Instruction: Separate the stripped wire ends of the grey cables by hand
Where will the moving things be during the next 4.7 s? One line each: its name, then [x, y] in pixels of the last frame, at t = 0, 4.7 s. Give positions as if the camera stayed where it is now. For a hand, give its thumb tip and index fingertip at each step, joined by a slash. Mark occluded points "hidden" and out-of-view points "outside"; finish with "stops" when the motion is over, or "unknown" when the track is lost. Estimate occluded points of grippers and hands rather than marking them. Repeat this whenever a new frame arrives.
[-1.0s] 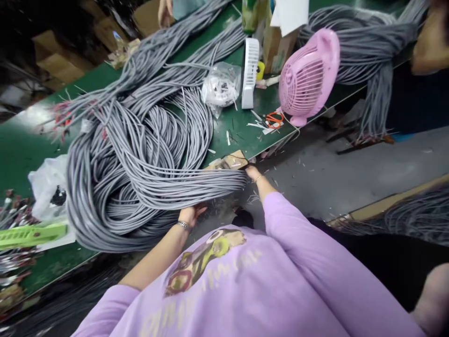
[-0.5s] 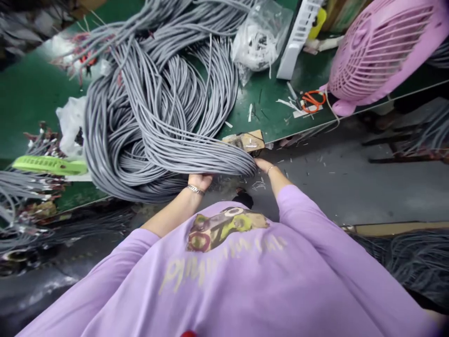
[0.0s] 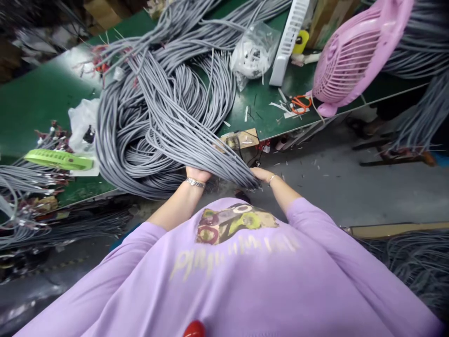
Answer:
left hand: [196, 146]/[208, 142] outside

